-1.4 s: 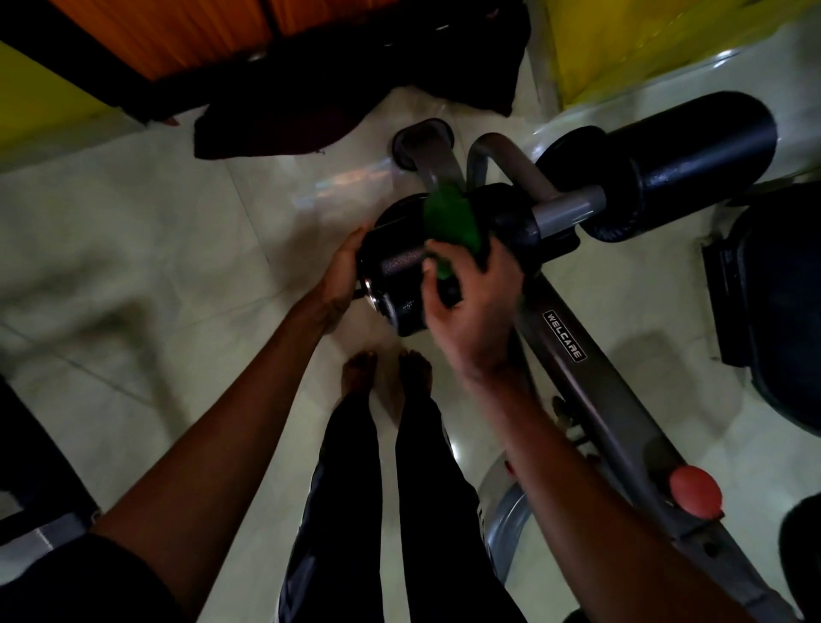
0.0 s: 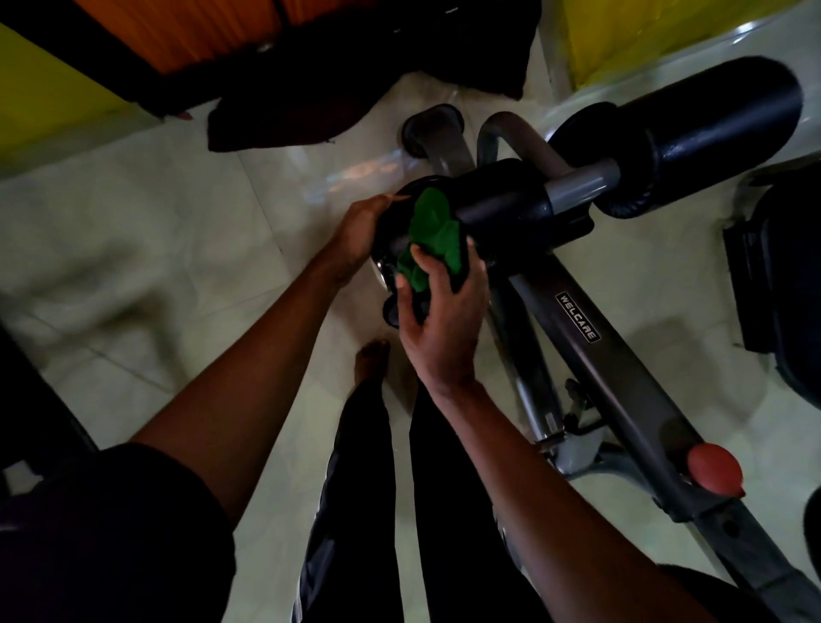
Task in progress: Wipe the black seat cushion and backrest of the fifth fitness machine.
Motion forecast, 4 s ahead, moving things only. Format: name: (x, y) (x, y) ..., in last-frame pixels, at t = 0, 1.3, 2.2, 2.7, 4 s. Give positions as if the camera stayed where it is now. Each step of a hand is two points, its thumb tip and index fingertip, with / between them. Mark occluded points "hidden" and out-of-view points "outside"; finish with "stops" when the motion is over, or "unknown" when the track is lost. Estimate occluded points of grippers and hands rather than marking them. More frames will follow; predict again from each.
green and dark cleaning cloth: (432, 244) (424, 261) (487, 231) (458, 239) (531, 200)
right hand: (405, 286)/(415, 255) (401, 298)/(410, 265) (465, 250)/(480, 220) (439, 274)/(445, 239) (498, 223)/(509, 194)

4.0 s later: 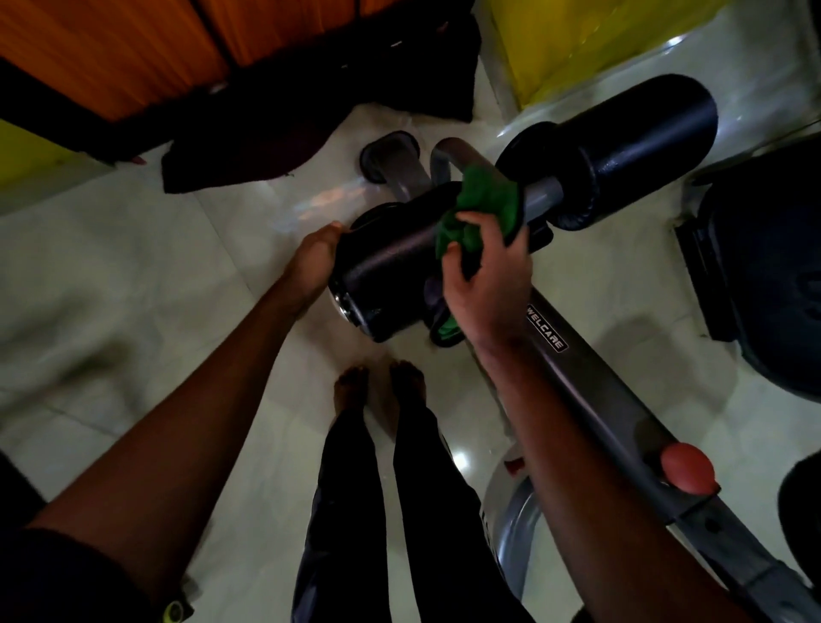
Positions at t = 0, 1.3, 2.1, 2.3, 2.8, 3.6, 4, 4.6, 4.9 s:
green and dark cleaning cloth: (478, 224) (489, 256) (603, 236) (673, 184) (640, 129) (676, 123) (657, 123) (702, 125) (705, 134)
left hand: (338, 227)/(360, 237) (364, 218)/(373, 221) (369, 190)/(360, 175) (465, 173)/(461, 179) (580, 140)/(557, 119) (582, 129)/(556, 113) (585, 119)/(562, 123) (599, 117)/(574, 110) (565, 124)/(559, 120)
right hand: (449, 248)/(457, 219) (461, 271)/(476, 246) (584, 237)/(608, 235) (643, 198)/(685, 179) (604, 165)/(644, 109) (660, 137)/(677, 110) (650, 140)/(666, 117) (679, 130)/(698, 114) (666, 143)/(691, 129)

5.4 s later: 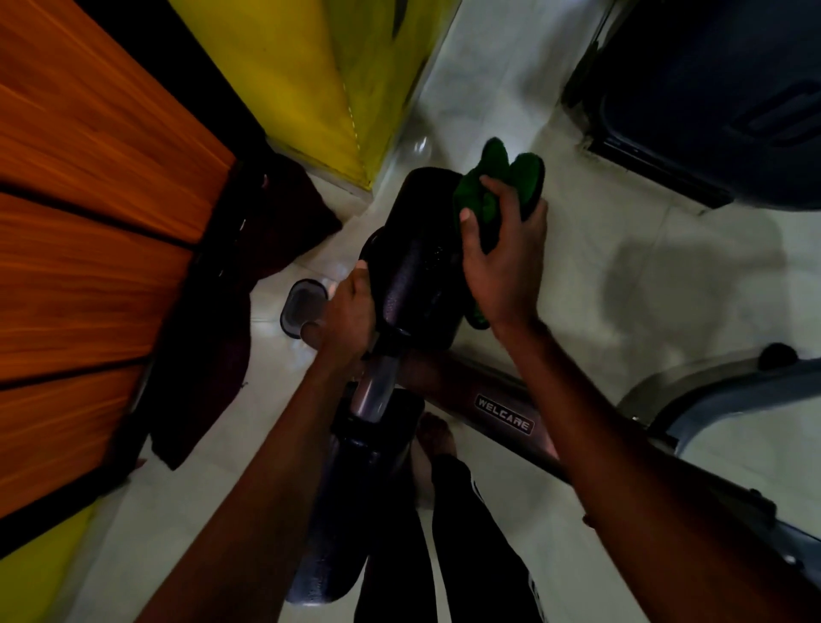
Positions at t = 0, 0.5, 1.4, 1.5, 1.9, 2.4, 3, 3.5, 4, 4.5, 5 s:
green and dark cleaning cloth: (498, 199) (495, 207) (464, 225) (454, 201) (489, 252) (482, 239) (450, 257) (439, 285) (477, 217) (491, 234) (496, 228)
left hand: (363, 265)/(356, 258) (391, 260)/(382, 230) (392, 248)/(383, 220) (389, 249)/(382, 222) (384, 244)/(381, 223) (392, 239)/(383, 219) (384, 233)/(390, 242) (372, 238)/(378, 243) (382, 239)/(385, 241) (416, 243)/(383, 221) (395, 238)/(375, 218)
right hand: (464, 222)/(481, 190) (469, 218)/(504, 172) (436, 245)/(450, 198) (427, 223)/(442, 177) (459, 261)/(490, 218) (447, 262)/(474, 218) (427, 287)/(439, 241) (416, 313)/(429, 267) (448, 238)/(470, 196) (459, 242)/(488, 209) (463, 233)/(491, 201)

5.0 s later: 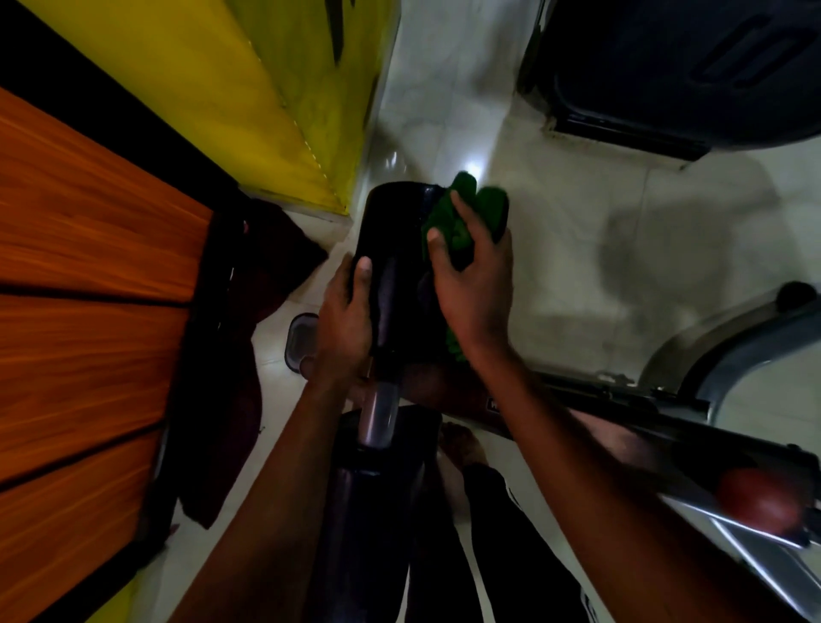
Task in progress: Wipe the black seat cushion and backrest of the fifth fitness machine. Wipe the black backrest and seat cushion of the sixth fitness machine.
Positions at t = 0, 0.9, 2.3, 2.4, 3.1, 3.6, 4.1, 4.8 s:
green and dark cleaning cloth: (464, 229) (467, 218) (484, 275) (495, 269) hidden hidden hidden hidden
left hand: (367, 259)/(346, 243) (357, 250)/(361, 250) (355, 259)/(336, 254) (338, 265)/(321, 253) unknown
right hand: (433, 241)/(454, 203) (436, 218)/(454, 183) (461, 218)/(475, 203) (464, 206)/(475, 191) unknown

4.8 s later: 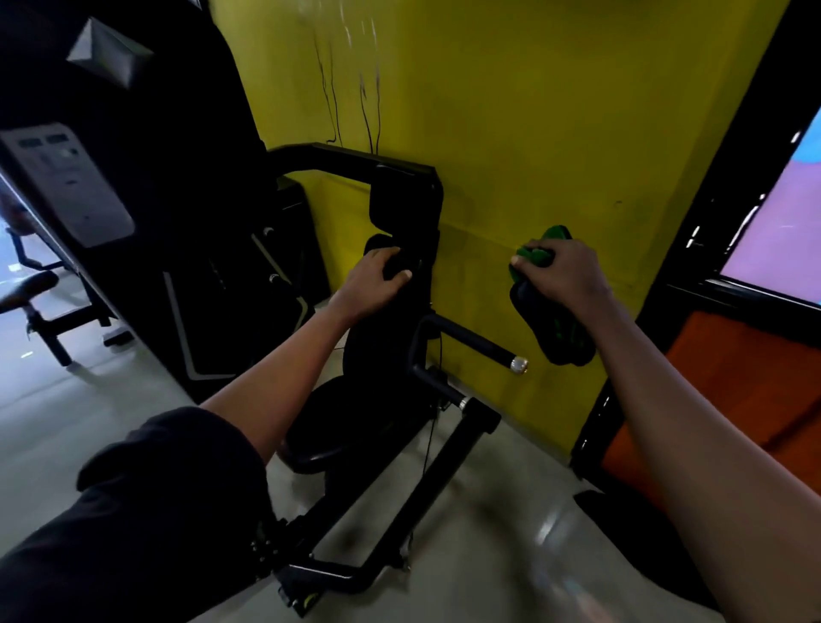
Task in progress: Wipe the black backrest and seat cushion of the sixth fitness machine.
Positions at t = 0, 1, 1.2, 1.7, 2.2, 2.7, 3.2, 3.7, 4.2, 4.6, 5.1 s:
green and dark cleaning cloth: (552, 298) (427, 214) (428, 190) (415, 173) (412, 179) (402, 176) (404, 176) (392, 176) (390, 192) (390, 208) (403, 220)
left hand: (406, 272)/(393, 250) (352, 214)/(349, 196) (365, 203)/(362, 186) (383, 221)/(375, 198) (380, 226)/(375, 199) (380, 229)/(370, 210) (384, 246)/(378, 239) (383, 251)/(378, 236) (383, 251)/(373, 239) (382, 258)/(375, 250) (381, 255)/(374, 250)
right hand: (509, 256)/(524, 245) (400, 187)/(416, 182) (403, 172)/(417, 162) (403, 177)/(411, 165) (405, 190)/(407, 168) (382, 180)/(385, 164) (389, 181)/(390, 165) (370, 188)/(375, 180) (369, 210)/(372, 205) (373, 226)/(374, 224) (384, 236)/(388, 237)

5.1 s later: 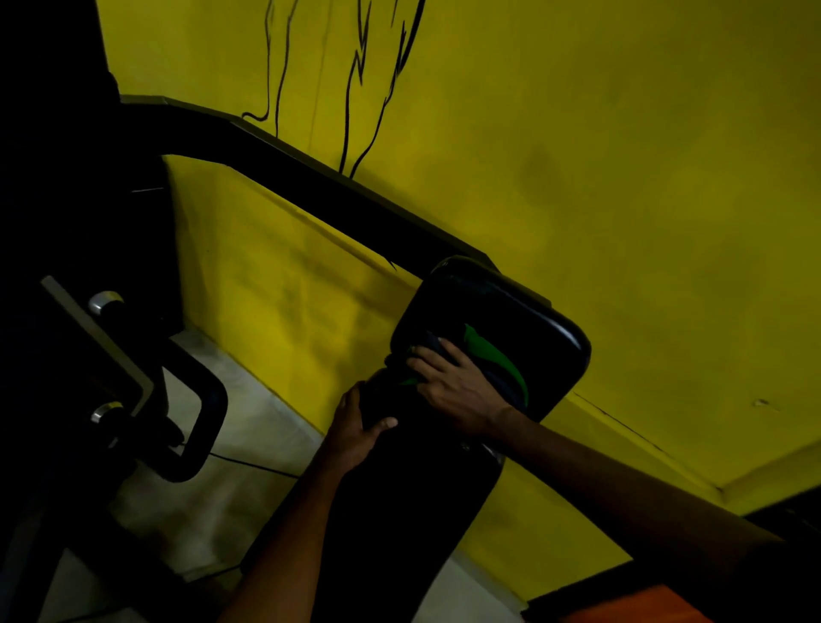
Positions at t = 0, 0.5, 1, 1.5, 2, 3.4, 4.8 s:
green and dark cleaning cloth: (470, 370) (493, 386) (545, 313) (578, 355) (521, 440) (399, 395) (430, 423)
left hand: (399, 417)/(366, 384) (390, 421)/(366, 386) (447, 342)/(404, 301) (437, 348)/(404, 305) (442, 348)/(408, 306) (355, 491)/(338, 431) (366, 486)/(345, 438)
right hand: (427, 396)/(427, 391) (455, 414)/(450, 404) (508, 316)/(515, 282) (545, 349)/(577, 336) (484, 430)/(532, 421) (386, 427)/(381, 393) (428, 451)/(430, 416)

